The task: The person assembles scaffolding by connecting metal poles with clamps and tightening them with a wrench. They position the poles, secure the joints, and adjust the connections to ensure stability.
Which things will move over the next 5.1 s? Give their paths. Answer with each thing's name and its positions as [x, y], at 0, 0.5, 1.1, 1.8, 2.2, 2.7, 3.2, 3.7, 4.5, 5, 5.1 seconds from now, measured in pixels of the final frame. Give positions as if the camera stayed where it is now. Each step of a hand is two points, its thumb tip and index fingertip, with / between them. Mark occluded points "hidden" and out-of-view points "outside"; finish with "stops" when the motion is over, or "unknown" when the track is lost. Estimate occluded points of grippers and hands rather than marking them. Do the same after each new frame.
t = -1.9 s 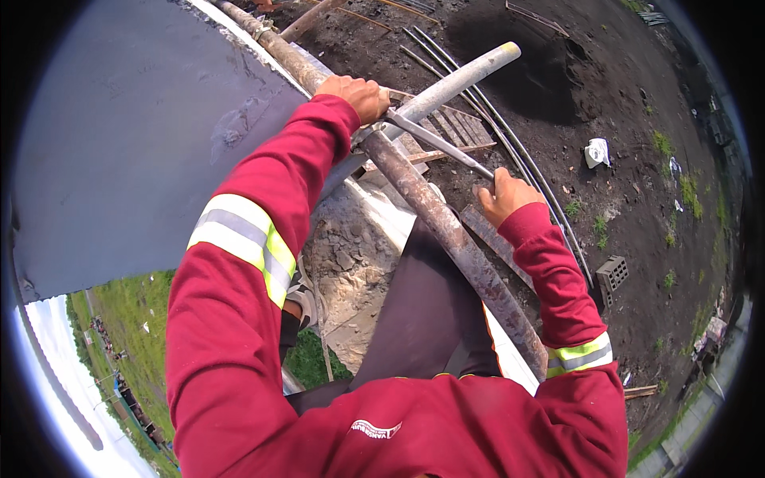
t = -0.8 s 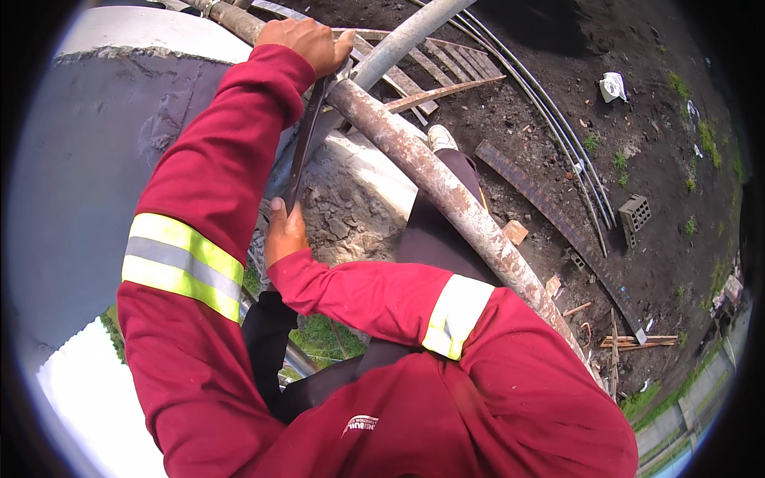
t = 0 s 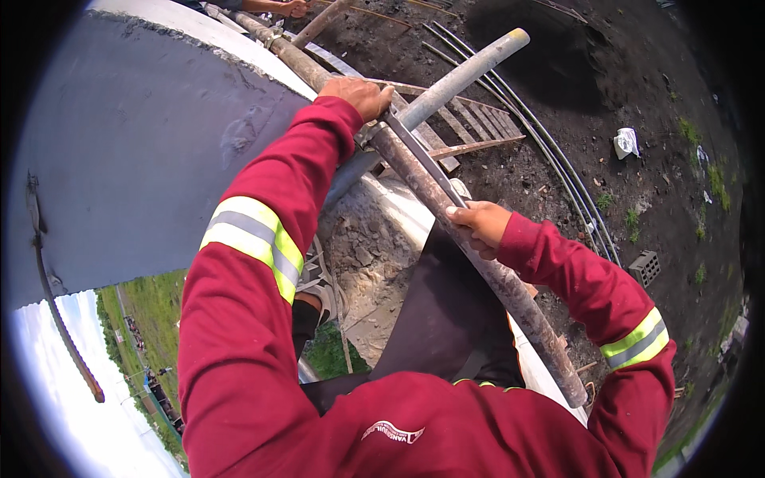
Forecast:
steel ratchet wrench: [423, 158] [439, 132] [365, 170] [348, 174] [423, 157] [427, 147] [375, 172] [364, 165] [369, 166] [364, 175] [366, 176]
left hand: [393, 90]/[364, 102] [391, 88]/[369, 98] [396, 92]/[366, 93] [392, 96]/[368, 95] [390, 90]/[368, 99] [393, 90]/[373, 100] [396, 91]/[368, 104] [392, 85]/[377, 80] [219, 210]/[227, 207] [231, 231]/[238, 225] [233, 228]/[240, 223]
right hand: [444, 206]/[452, 220] [477, 160]/[494, 176] [338, 210]/[342, 228] [320, 199]/[312, 215] [432, 207]/[443, 220] [454, 185]/[482, 197] [347, 217]/[354, 237] [328, 207]/[324, 222] [351, 192]/[348, 205] [348, 197]/[349, 210] [351, 199]/[351, 212]

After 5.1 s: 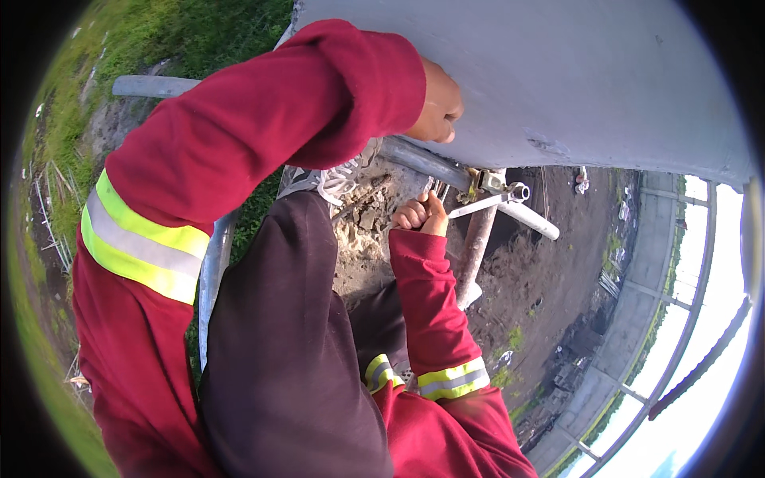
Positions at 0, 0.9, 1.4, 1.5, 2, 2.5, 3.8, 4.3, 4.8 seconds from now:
steel ratchet wrench: [471, 208] [471, 224] [473, 233] [472, 234] [466, 227] [469, 227] [451, 204] [452, 205] [457, 208]
left hand: [450, 135]/[431, 122] [289, 198]/[289, 192] [222, 202]/[216, 193] [188, 204]/[187, 204] [206, 196]/[202, 196] unknown
right hand: [432, 192]/[426, 200] [461, 229]/[449, 230] [473, 243]/[455, 243] [473, 244]/[454, 243] [464, 233]/[448, 228] [458, 243]/[452, 228] [416, 225]/[415, 211] [418, 227]/[416, 215] [434, 235]/[423, 223]

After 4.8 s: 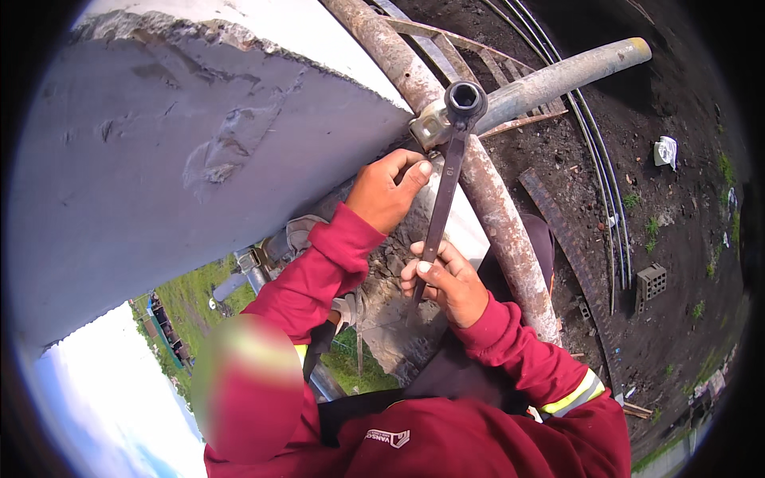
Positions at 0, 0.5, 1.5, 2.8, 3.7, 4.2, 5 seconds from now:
steel ratchet wrench: [446, 191] [457, 162] [424, 127] [242, 360] [284, 354] [338, 398] [317, 379]
left hand: [427, 169]/[425, 175] [452, 175]/[465, 193] [422, 135]/[430, 159] [282, 368]/[260, 359] [307, 367]/[296, 347] [349, 410]/[335, 390] [343, 392]/[329, 376]
right hand: [424, 265]/[414, 252] [419, 279]/[430, 258] [411, 302]/[427, 273] [417, 287]/[420, 259] [449, 300]/[457, 290] [530, 244]/[551, 203] [430, 64]/[466, 42]

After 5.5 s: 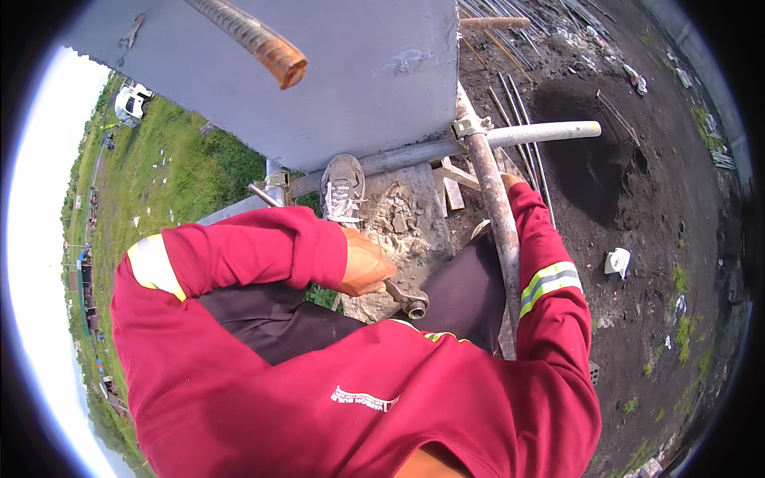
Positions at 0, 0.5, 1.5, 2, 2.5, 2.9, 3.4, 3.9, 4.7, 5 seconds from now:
steel ratchet wrench: [353, 261] [339, 248] [427, 221] [468, 223] [448, 223] [457, 193] [494, 194] [485, 188] [496, 168] [501, 161]
left hand: [379, 289]/[372, 274] [359, 262]/[349, 251] [446, 191]/[452, 200] [453, 189]/[464, 193] [441, 172]/[451, 179] [435, 167]/[445, 173] [444, 161]/[446, 168] [435, 152]/[446, 158] stops
right hand: [502, 165]/[492, 168] [460, 157]/[449, 162] [531, 188]/[524, 192] [486, 182]/[473, 191] [473, 179]/[464, 183] [459, 187]/[459, 184] [485, 184]/[482, 189] [480, 180]/[478, 183] [508, 175]/[511, 169] [561, 172]/[561, 175]

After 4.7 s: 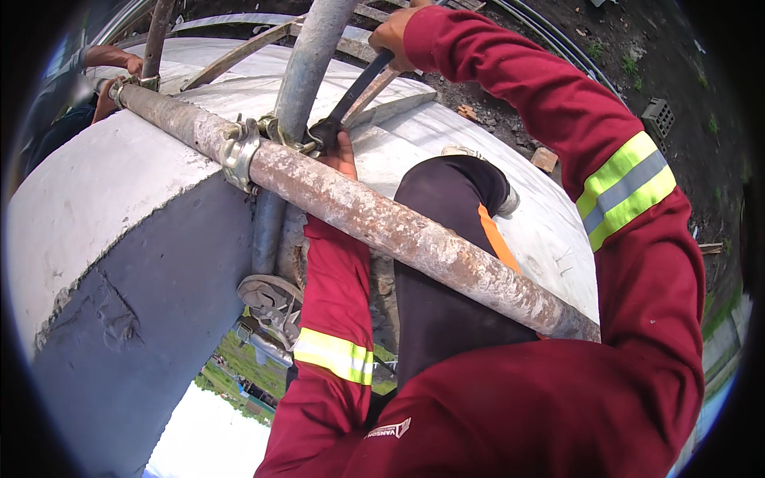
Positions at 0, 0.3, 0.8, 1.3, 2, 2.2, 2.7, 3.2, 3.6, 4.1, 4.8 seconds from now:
steel ratchet wrench: [371, 74] [370, 52] [413, 89] [374, 55] [390, 68] [337, 74] [424, 135] [394, 70] [371, 55] [429, 136] [428, 141]
left hand: [292, 151]/[309, 129] [297, 149]/[313, 127] [302, 151]/[314, 132] [304, 152]/[314, 133] [303, 151]/[315, 132] [294, 154]/[312, 128] [303, 143]/[325, 123] [320, 150]/[326, 129] [303, 151]/[322, 130] [331, 137]/[343, 126] [326, 139]/[337, 126]
right hand: [393, 66]/[390, 52] outside [469, 31]/[471, 54] outside outside/[427, 15] outside [512, 121]/[483, 134] [440, 13]/[430, 30] outside/[399, 9] [502, 116]/[486, 127] [494, 118]/[479, 129]

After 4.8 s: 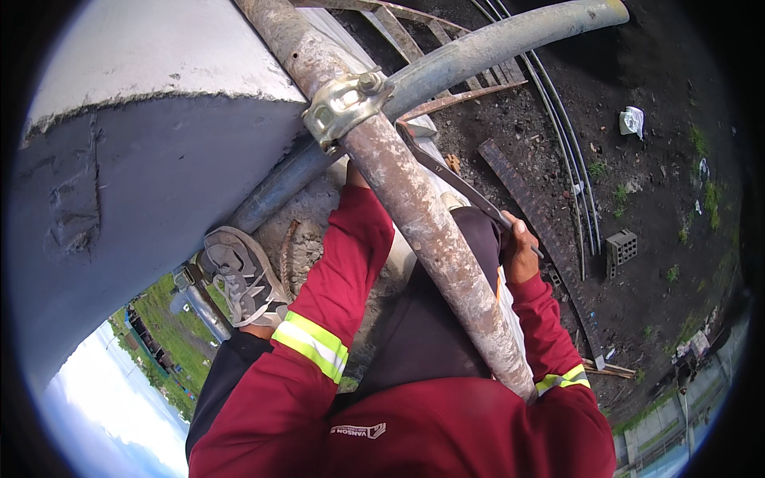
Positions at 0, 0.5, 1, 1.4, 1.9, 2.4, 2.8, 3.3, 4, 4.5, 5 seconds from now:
steel ratchet wrench: [463, 188] [437, 88] [480, 178] [456, 94] [486, 169] [482, 126] [484, 143] [486, 162] [465, 88] [485, 165] [461, 91]
left hand: [370, 131]/[385, 125] [353, 131]/[381, 119] [364, 124]/[396, 123] [378, 132]/[392, 129] [384, 138]/[396, 129] [358, 132]/[388, 129] [361, 133]/[393, 130] [364, 130]/[399, 129] [362, 132]/[386, 125] [356, 128]/[385, 123] [346, 130]/[377, 123]
right hand: [529, 201]/[507, 201] [486, 30]/[486, 34] [541, 191]/[511, 189] [519, 41]/[502, 46] [538, 177]/[509, 180] [536, 118]/[514, 126] [548, 132]/[525, 140] [538, 163]/[516, 179] [512, 54]/[494, 62] [545, 170]/[518, 175] [512, 49]/[492, 51]

